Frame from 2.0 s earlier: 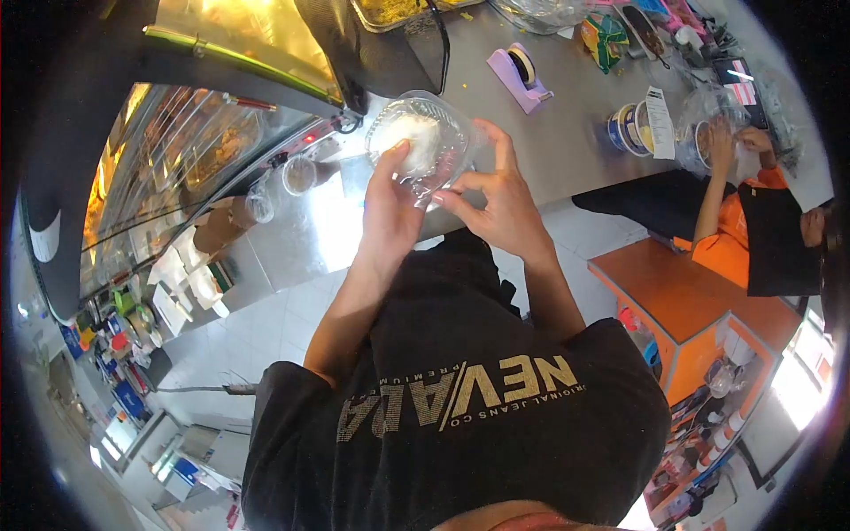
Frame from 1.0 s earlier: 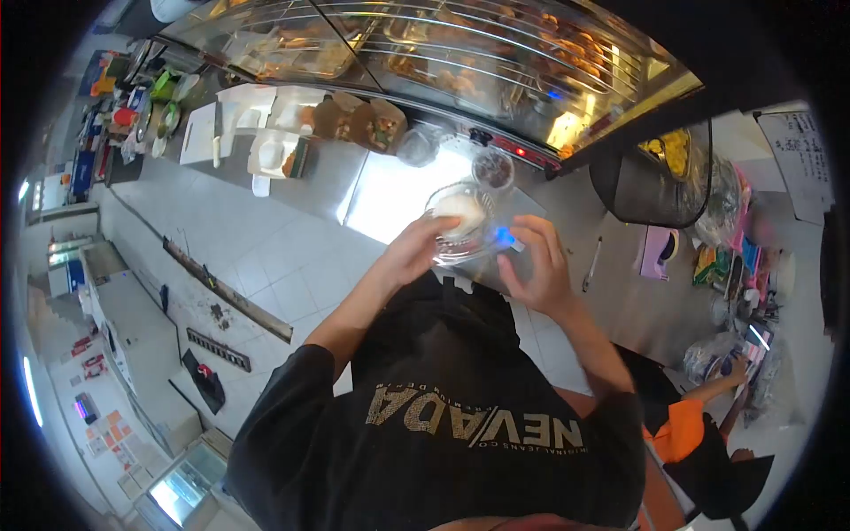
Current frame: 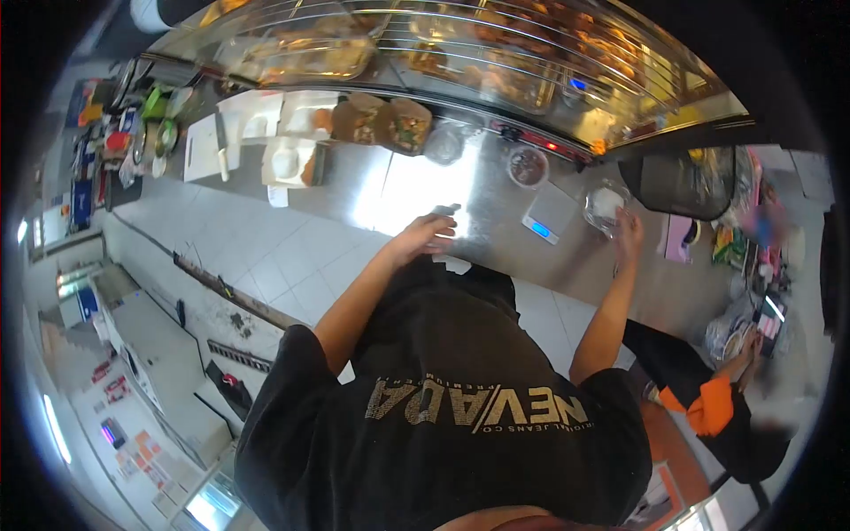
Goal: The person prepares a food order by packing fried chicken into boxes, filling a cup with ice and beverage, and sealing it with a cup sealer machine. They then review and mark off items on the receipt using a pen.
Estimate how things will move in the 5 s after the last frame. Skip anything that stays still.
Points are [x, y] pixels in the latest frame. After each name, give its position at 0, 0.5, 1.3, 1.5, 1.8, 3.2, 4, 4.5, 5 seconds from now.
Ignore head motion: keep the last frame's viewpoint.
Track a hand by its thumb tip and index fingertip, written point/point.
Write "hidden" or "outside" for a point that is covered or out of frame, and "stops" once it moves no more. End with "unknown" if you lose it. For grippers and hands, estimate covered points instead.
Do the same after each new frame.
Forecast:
brown takeout box of fried chicken: [404, 127] [400, 129] [424, 211] stops
printed order receipt: [278, 195] [278, 195] [278, 195] [278, 195] [287, 188] [275, 188] [402, 239] [535, 302] [543, 320]
left hand: [449, 221]/[454, 225] [351, 176]/[355, 183] [356, 195]/[356, 187] [281, 193]/[276, 194] [287, 195]/[273, 198] [272, 190]/[257, 192] [382, 263]/[381, 205] [522, 340]/[532, 266] [526, 345]/[538, 291]
right hand: [618, 212]/[626, 211] [423, 141]/[439, 145] [443, 218]/[456, 219] [404, 206]/[417, 206] [394, 230]/[408, 234] [338, 236]/[360, 227] [402, 257]/[414, 226] [542, 328]/[549, 295] [549, 337]/[555, 306]

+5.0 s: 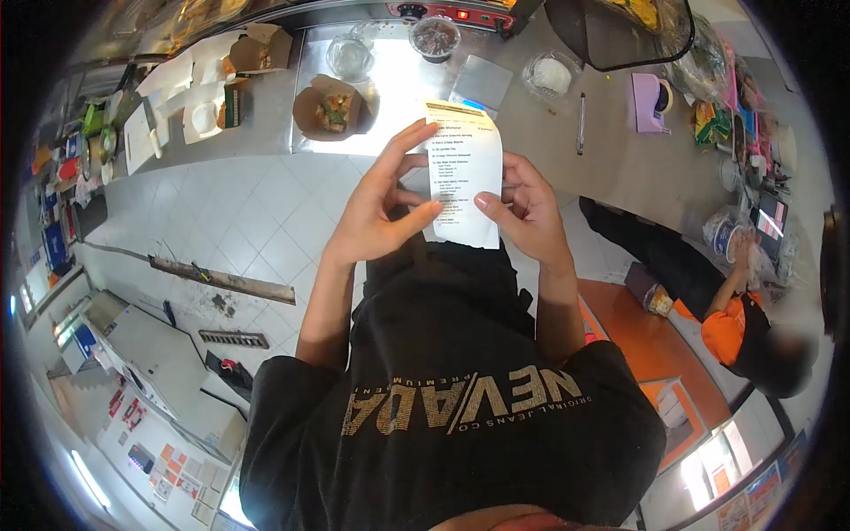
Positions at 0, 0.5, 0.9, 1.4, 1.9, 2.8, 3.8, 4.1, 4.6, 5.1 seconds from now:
printed order receipt: [464, 174] [418, 170] [436, 156] [435, 130] [422, 135] stops
clear ballpoint pen: [582, 122] [582, 122] [582, 113] [571, 153] [450, 154] [460, 167] [470, 156] [455, 165] [456, 164] [470, 162]
left hand: [441, 207]/[435, 126] [401, 192]/[388, 119] [431, 182]/[420, 133] [427, 151]/[419, 119] [421, 158]/[411, 129] stops
right hand: [479, 197]/[480, 157] [449, 194]/[445, 153] [575, 127]/[590, 131] [577, 144]/[573, 132] [443, 141]/[436, 146] [432, 150]/[437, 150] [433, 144]/[438, 142] [422, 152]/[424, 149] [421, 147]/[425, 146] [430, 144]/[433, 142]

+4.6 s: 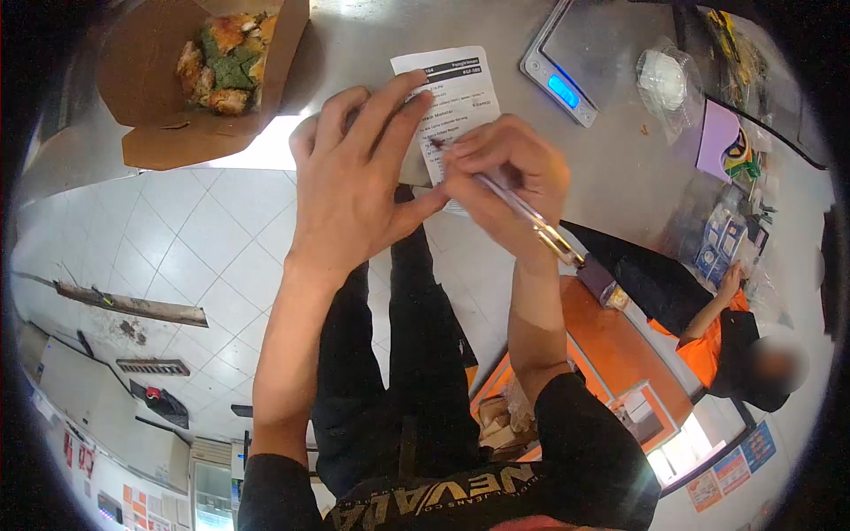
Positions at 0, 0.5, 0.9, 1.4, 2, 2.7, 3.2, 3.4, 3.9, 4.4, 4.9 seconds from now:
clear ballpoint pen: [507, 200] [527, 196] [532, 170] [537, 137] [537, 137] [544, 119] [627, 153] [567, 129] [544, 193] [551, 197] [555, 183]
left hand: [437, 188]/[428, 104] [436, 186]/[427, 102] [443, 183]/[431, 98] [473, 197]/[473, 95] [463, 188]/[462, 96] [454, 187]/[426, 104] [450, 189]/[424, 106] [449, 188]/[427, 102] [439, 182]/[425, 94] [441, 189]/[427, 95] [446, 176]/[430, 79]
right hand: [452, 163]/[473, 167] [468, 155]/[488, 158] [563, 190]/[571, 199] [781, 135]/[782, 132] unknown

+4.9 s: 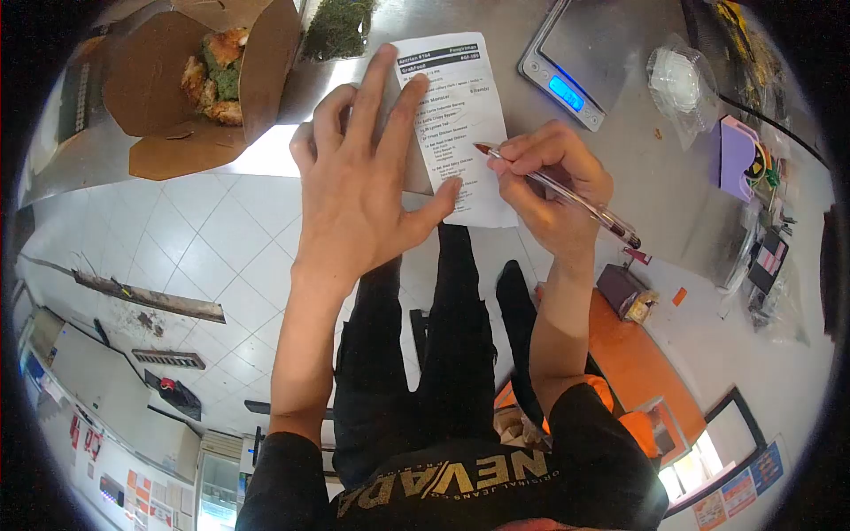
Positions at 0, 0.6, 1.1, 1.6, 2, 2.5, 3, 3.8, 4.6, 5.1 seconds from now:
clear ballpoint pen: [558, 190] [536, 211] [549, 202] [536, 217] [539, 215] [527, 217] [533, 205] [530, 209] [546, 220] [554, 225]
left hand: [443, 183]/[421, 85] [438, 189]/[439, 90] [442, 191]/[438, 91] [441, 192]/[436, 91] [435, 194]/[430, 90] [436, 194]/[431, 89] [441, 193]/[441, 87] stops
right hand: [498, 171]/[515, 170] [475, 188]/[496, 187] [487, 175]/[504, 175] [476, 191]/[495, 189] [475, 194]/[495, 190] [468, 189]/[488, 189] [479, 175]/[498, 178] [463, 190]/[487, 187] [487, 197]/[509, 196] [497, 196]/[521, 199]

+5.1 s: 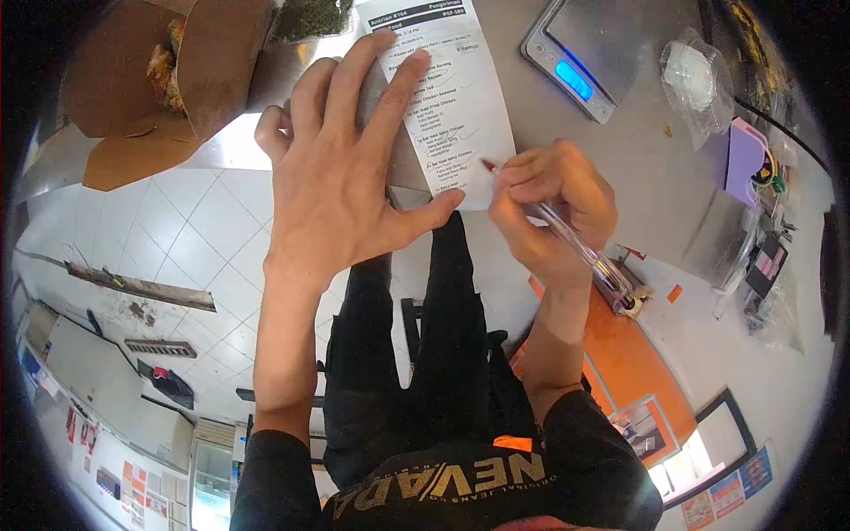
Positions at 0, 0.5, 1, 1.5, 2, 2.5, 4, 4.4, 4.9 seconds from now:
clear ballpoint pen: [555, 226] [540, 227] [533, 222] [554, 227] [526, 246] [534, 240] hidden hidden hidden
right hand: [492, 192]/[520, 197] [477, 199]/[504, 203] [462, 193]/[488, 190] [492, 191]/[520, 197] [462, 217]/[487, 214] [478, 209]/[504, 212] [618, 255]/[621, 235] [654, 360]/[651, 354] [795, 214]/[795, 211]

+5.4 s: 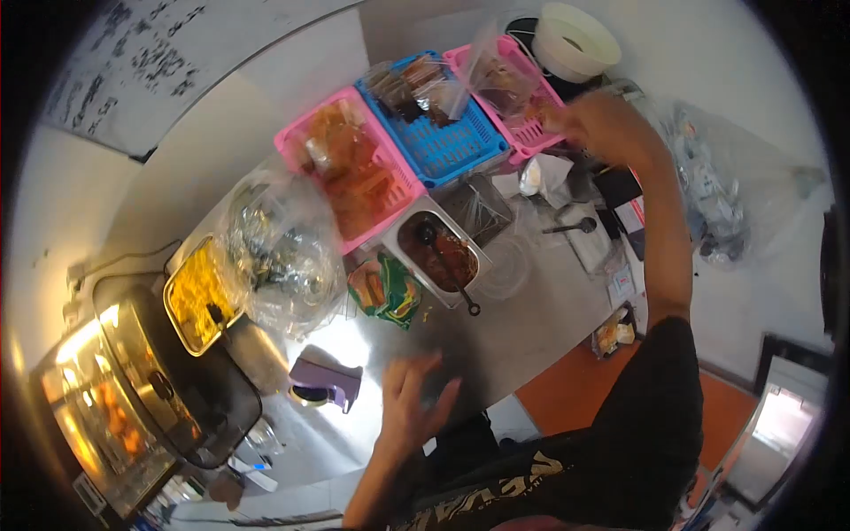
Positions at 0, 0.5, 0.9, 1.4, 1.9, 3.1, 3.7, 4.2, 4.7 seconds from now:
small clear sauce sachet: [545, 117] [390, 439] [320, 510] outside [194, 521] [187, 501] [182, 502] [181, 503] hidden
left hand: [452, 385]/[434, 359] [402, 439]/[392, 431] [319, 510]/[322, 505] outside [195, 525]/[196, 522] [181, 501]/[179, 496] [180, 502]/[178, 499] [180, 502]/[178, 501] [187, 499]/[183, 500]
right hand: [552, 132]/[571, 131] [422, 412]/[405, 401] [359, 491]/[348, 482] outside/[259, 527] [283, 527]/[283, 520] [335, 506]/[338, 500] [341, 504]/[344, 499] stops

